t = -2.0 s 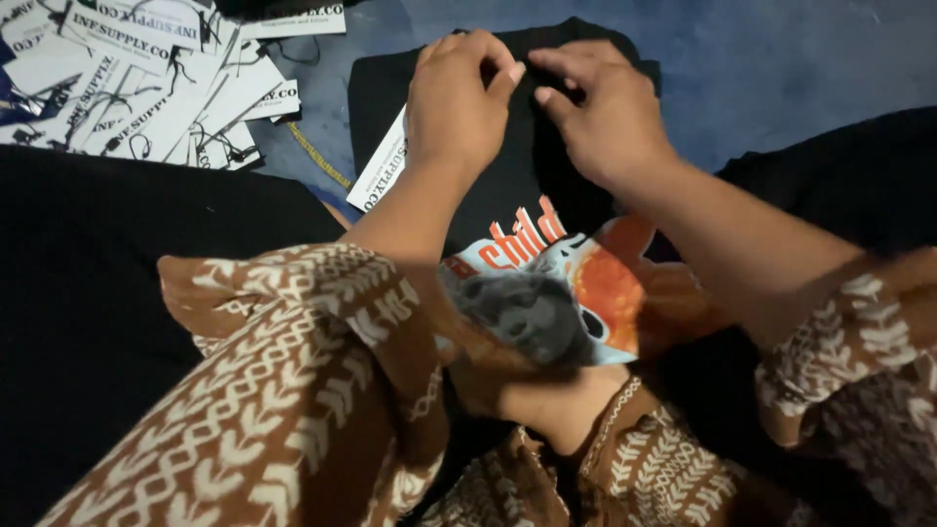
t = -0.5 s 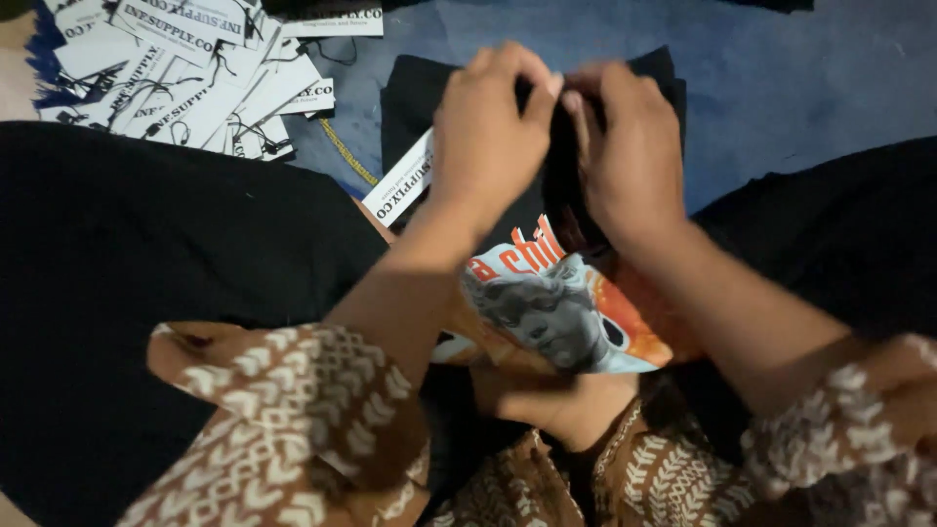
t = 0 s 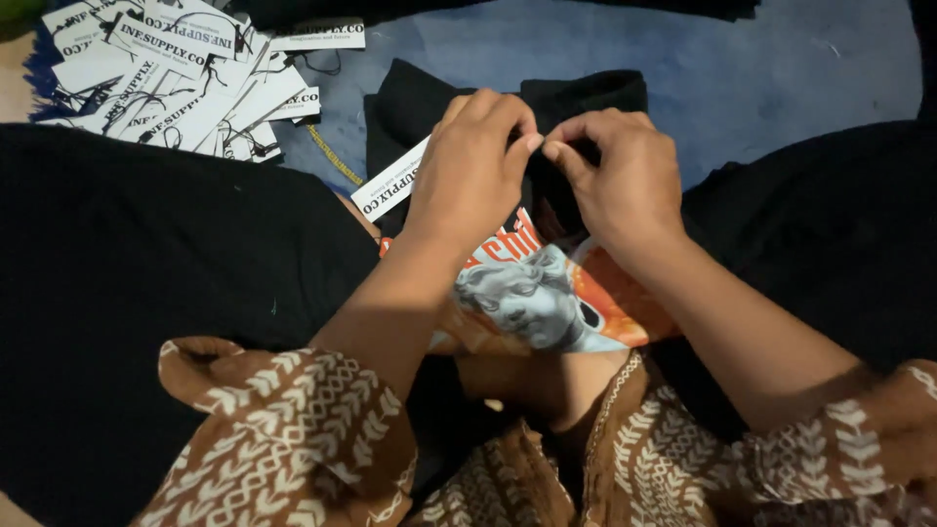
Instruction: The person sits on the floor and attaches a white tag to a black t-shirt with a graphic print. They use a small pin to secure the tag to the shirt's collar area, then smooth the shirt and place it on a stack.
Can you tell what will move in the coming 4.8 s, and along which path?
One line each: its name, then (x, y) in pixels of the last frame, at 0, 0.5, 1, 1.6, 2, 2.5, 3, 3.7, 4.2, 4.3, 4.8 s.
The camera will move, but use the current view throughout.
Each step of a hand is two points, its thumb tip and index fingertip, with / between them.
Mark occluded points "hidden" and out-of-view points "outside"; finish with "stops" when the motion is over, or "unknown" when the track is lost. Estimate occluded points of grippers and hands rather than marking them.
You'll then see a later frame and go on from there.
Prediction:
right hand: (556, 153)/(561, 144) (552, 167)/(558, 160) (562, 164)/(558, 158) (560, 165)/(557, 163) (559, 163)/(558, 159) (562, 156)/(566, 153) stops

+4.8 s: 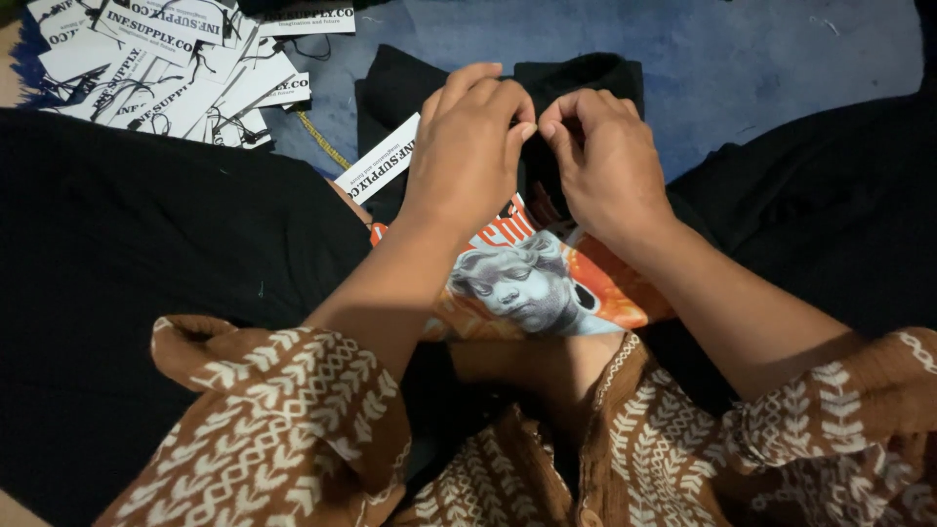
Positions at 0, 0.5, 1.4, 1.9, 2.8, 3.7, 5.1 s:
right hand: (555, 132)/(553, 132) (556, 138)/(567, 99) (557, 123)/(548, 113) (551, 131)/(553, 125) (556, 129)/(558, 129) (553, 130)/(555, 130) (545, 133)/(540, 121)

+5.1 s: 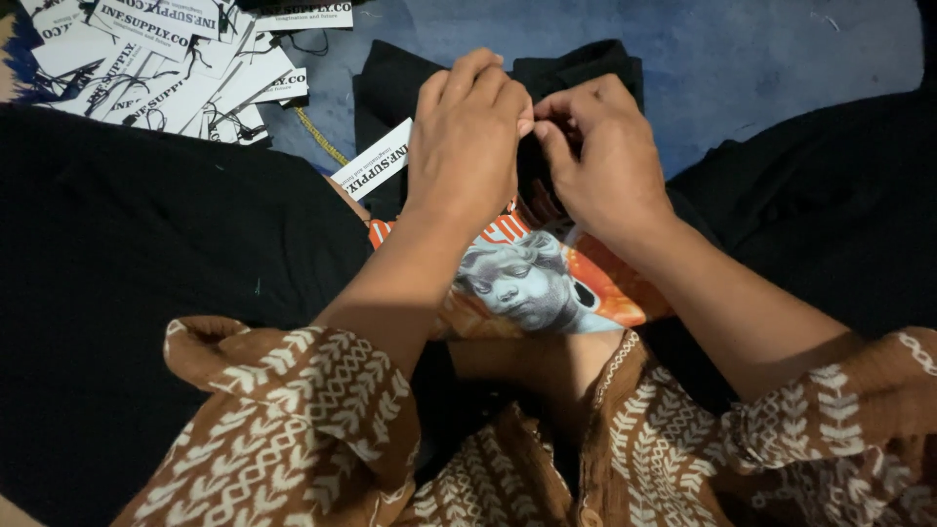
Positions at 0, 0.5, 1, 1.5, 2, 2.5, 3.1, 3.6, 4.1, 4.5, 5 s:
right hand: (546, 131)/(542, 119) (548, 140)/(553, 137) (547, 140)/(541, 129) (546, 144)/(547, 131) stops

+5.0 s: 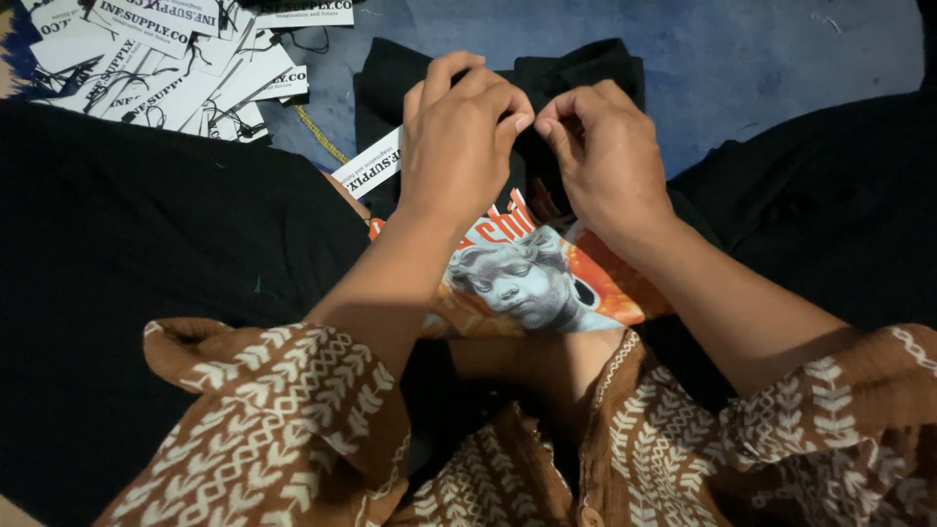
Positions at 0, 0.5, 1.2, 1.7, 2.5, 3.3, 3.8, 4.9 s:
left hand: (516, 119)/(516, 124) (513, 119)/(520, 115) (508, 113)/(509, 106) (526, 116)/(526, 113) (523, 126)/(519, 119) (525, 117)/(526, 119) (520, 131)/(523, 120) (523, 116)/(536, 107)

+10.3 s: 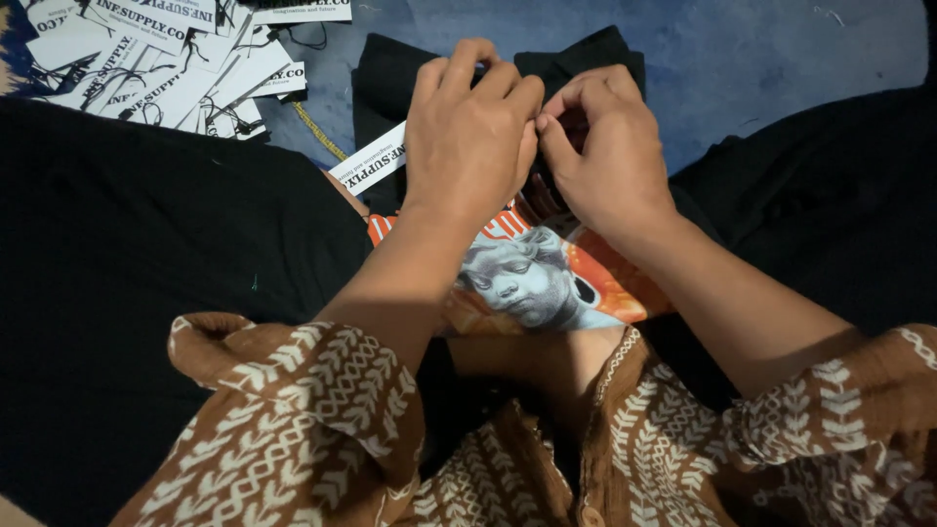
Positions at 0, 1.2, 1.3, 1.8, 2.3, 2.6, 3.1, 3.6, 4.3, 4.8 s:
white paper hang tag: (373, 158) (385, 169) (397, 166) (512, 120) (525, 128) (525, 126) (526, 111) stops
left hand: (530, 114)/(529, 100) (514, 109)/(521, 111) (509, 110)/(519, 109) (507, 119)/(505, 91) (524, 129)/(502, 74) (533, 143)/(497, 76) (514, 114)/(485, 59) (516, 106)/(496, 55) (516, 117)/(478, 46) (534, 179)/(509, 80)
right hand: (548, 124)/(556, 124) (671, 86)/(674, 73) (689, 98)/(689, 81) (595, 95)/(595, 95) (542, 151)/(551, 90) (548, 149)/(557, 84) (546, 166)/(557, 70) (549, 157)/(549, 50) (547, 158)/(550, 53) (561, 141)/(552, 116)

